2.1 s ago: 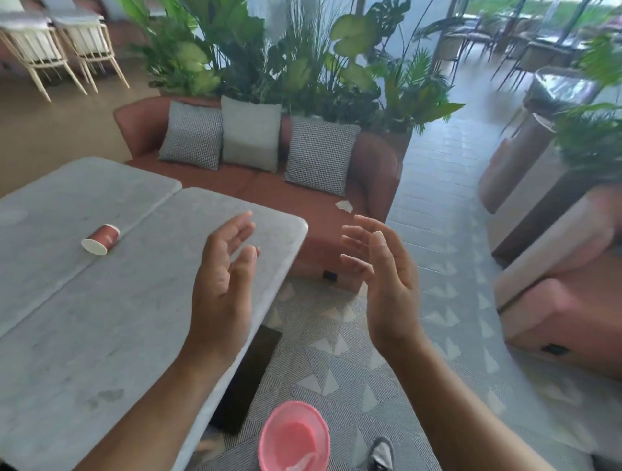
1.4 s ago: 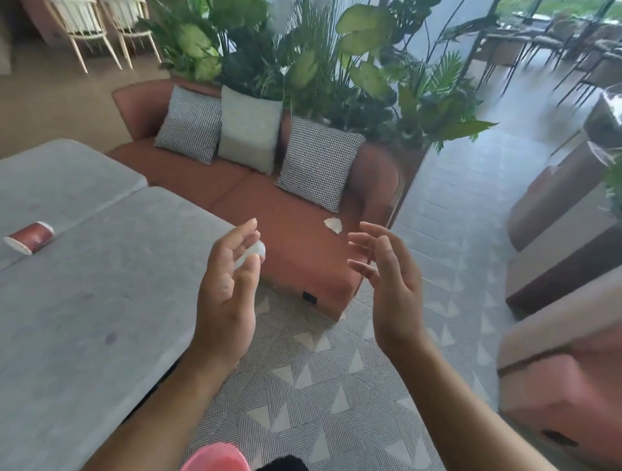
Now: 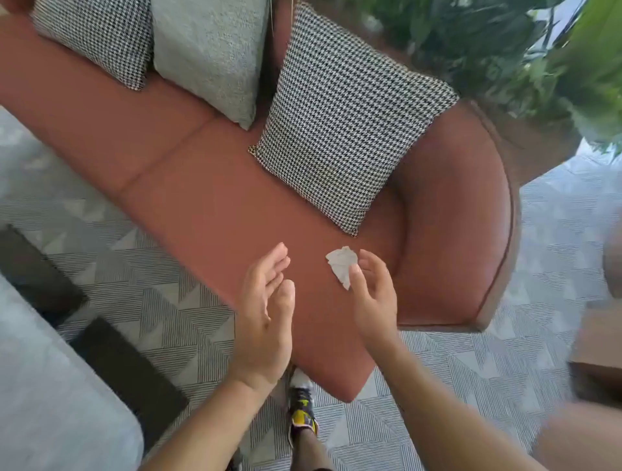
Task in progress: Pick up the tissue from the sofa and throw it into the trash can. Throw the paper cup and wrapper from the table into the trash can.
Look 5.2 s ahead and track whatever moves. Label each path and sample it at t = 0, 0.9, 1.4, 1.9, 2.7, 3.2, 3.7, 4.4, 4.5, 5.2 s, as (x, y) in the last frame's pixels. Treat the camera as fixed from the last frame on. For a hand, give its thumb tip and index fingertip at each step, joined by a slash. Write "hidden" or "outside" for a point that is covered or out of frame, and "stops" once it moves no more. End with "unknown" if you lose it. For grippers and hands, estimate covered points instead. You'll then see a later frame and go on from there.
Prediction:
crumpled white tissue: (342, 265) (328, 273) (219, 240) outside hidden outside outside outside stops
left hand: (288, 277)/(287, 244) (272, 284)/(266, 264) (143, 323)/(138, 289) unknown
right hand: (351, 266)/(357, 251) (328, 269)/(324, 271) (198, 247)/(186, 237) outside unknown

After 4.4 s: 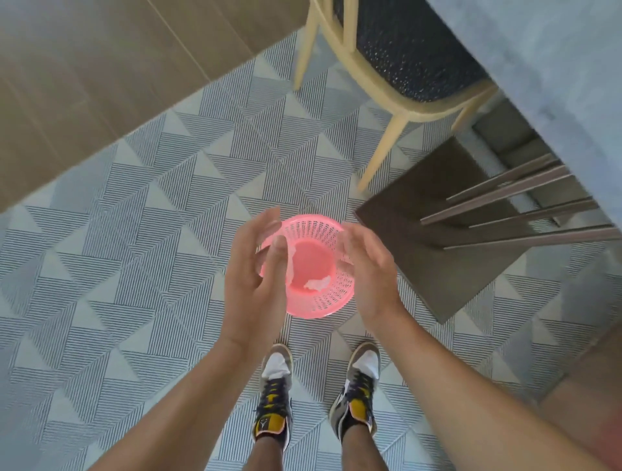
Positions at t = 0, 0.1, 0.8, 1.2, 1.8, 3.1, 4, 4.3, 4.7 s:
left hand: (279, 235)/(281, 209) (278, 220)/(279, 188) unknown
right hand: (345, 229)/(336, 225) (354, 212)/(341, 202) unknown

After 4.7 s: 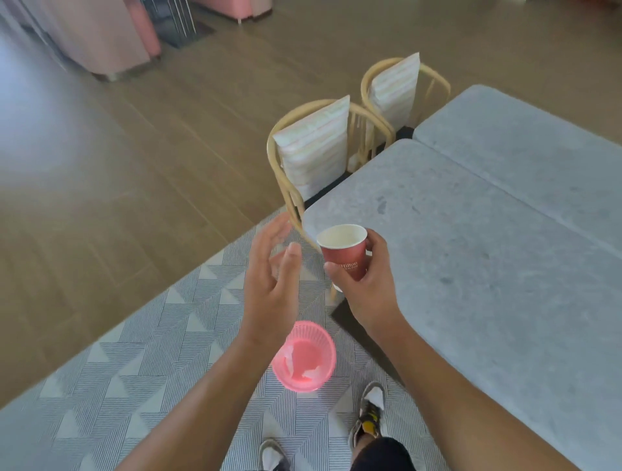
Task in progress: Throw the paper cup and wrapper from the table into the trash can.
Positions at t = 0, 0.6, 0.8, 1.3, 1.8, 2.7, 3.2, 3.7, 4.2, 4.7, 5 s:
red paper cup: (344, 252) (313, 279) (312, 297) (305, 345) (304, 358) (295, 367) (295, 367) (295, 367) (295, 367) hidden hidden
left hand: (294, 243)/(291, 214) (258, 277)/(253, 258) (262, 297)/(258, 280) (280, 345)/(276, 335) (276, 358)/(273, 349) (255, 341)/(249, 328) (200, 336)/(183, 309) (68, 384)/(38, 338) outside unknown
right hand: (327, 267)/(356, 231) (297, 291)/(320, 258) (298, 310)/(317, 280) (297, 353)/(308, 332) (297, 362)/(308, 351) (284, 320)/(282, 312) (254, 289)/(243, 277) (193, 273)/(181, 251) outside outside unknown

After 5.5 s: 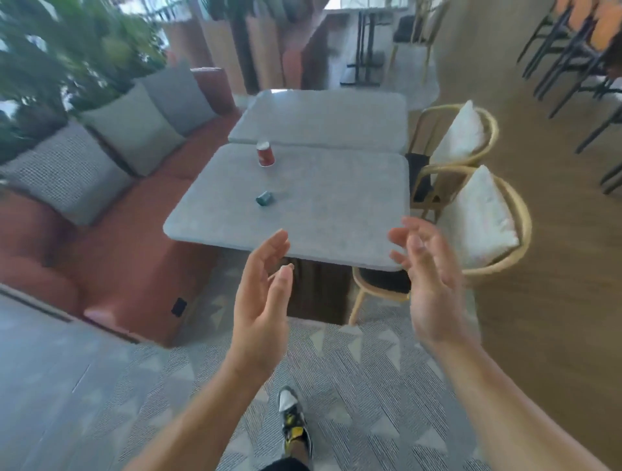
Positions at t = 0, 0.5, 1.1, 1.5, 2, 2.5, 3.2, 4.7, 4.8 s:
small teal wrapper: (264, 199) (264, 199) (264, 199) (264, 199) (261, 203) (256, 197) (154, 166) hidden hidden
left hand: (286, 266)/(286, 235) (182, 182)/(187, 167) (182, 147)/(184, 140) (208, 143)/(207, 143) (209, 147)/(207, 149) (201, 149)/(201, 150) (128, 178)/(119, 178) unknown
right hand: (412, 237)/(397, 222) (263, 153)/(265, 149) (241, 148)/(247, 144) (254, 185)/(262, 175) (254, 206)/(261, 194) (252, 198)/(256, 190) (148, 171)/(143, 169) unknown

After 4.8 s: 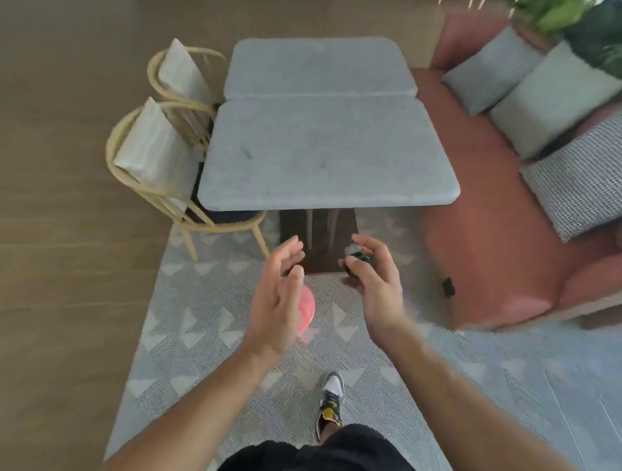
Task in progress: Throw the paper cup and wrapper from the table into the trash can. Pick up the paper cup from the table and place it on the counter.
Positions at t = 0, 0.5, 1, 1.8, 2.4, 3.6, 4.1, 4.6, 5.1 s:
small teal wrapper: (357, 258) (288, 227) (284, 275) (281, 293) (259, 259) hidden hidden hidden hidden
left hand: (297, 262)/(298, 236) (244, 225)/(242, 212) (253, 260)/(254, 248) (258, 286)/(258, 280) (254, 247)/(257, 237) outside/(553, 430) unknown
right hand: (345, 261)/(351, 241) (284, 234)/(288, 216) (282, 279)/(287, 269) (286, 293)/(293, 297) (289, 244)/(288, 241) outside unknown

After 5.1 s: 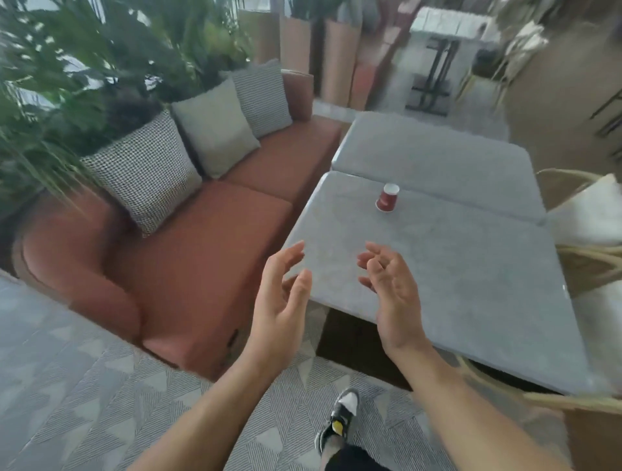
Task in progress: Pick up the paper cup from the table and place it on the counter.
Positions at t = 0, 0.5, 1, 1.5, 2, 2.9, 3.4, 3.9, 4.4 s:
red paper cup: (388, 197) (388, 197) (388, 197) (390, 193) (400, 183) outside outside outside hidden
left hand: (306, 269)/(307, 244) (373, 182)/(371, 171) (378, 153)/(378, 142) (375, 154)/(376, 147) (385, 154)/(389, 149) outside outside outside unknown
right hand: (371, 258)/(363, 246) (407, 186)/(409, 177) (396, 166)/(411, 164) (380, 190)/(403, 187) (401, 175)/(412, 177) outside outside unknown

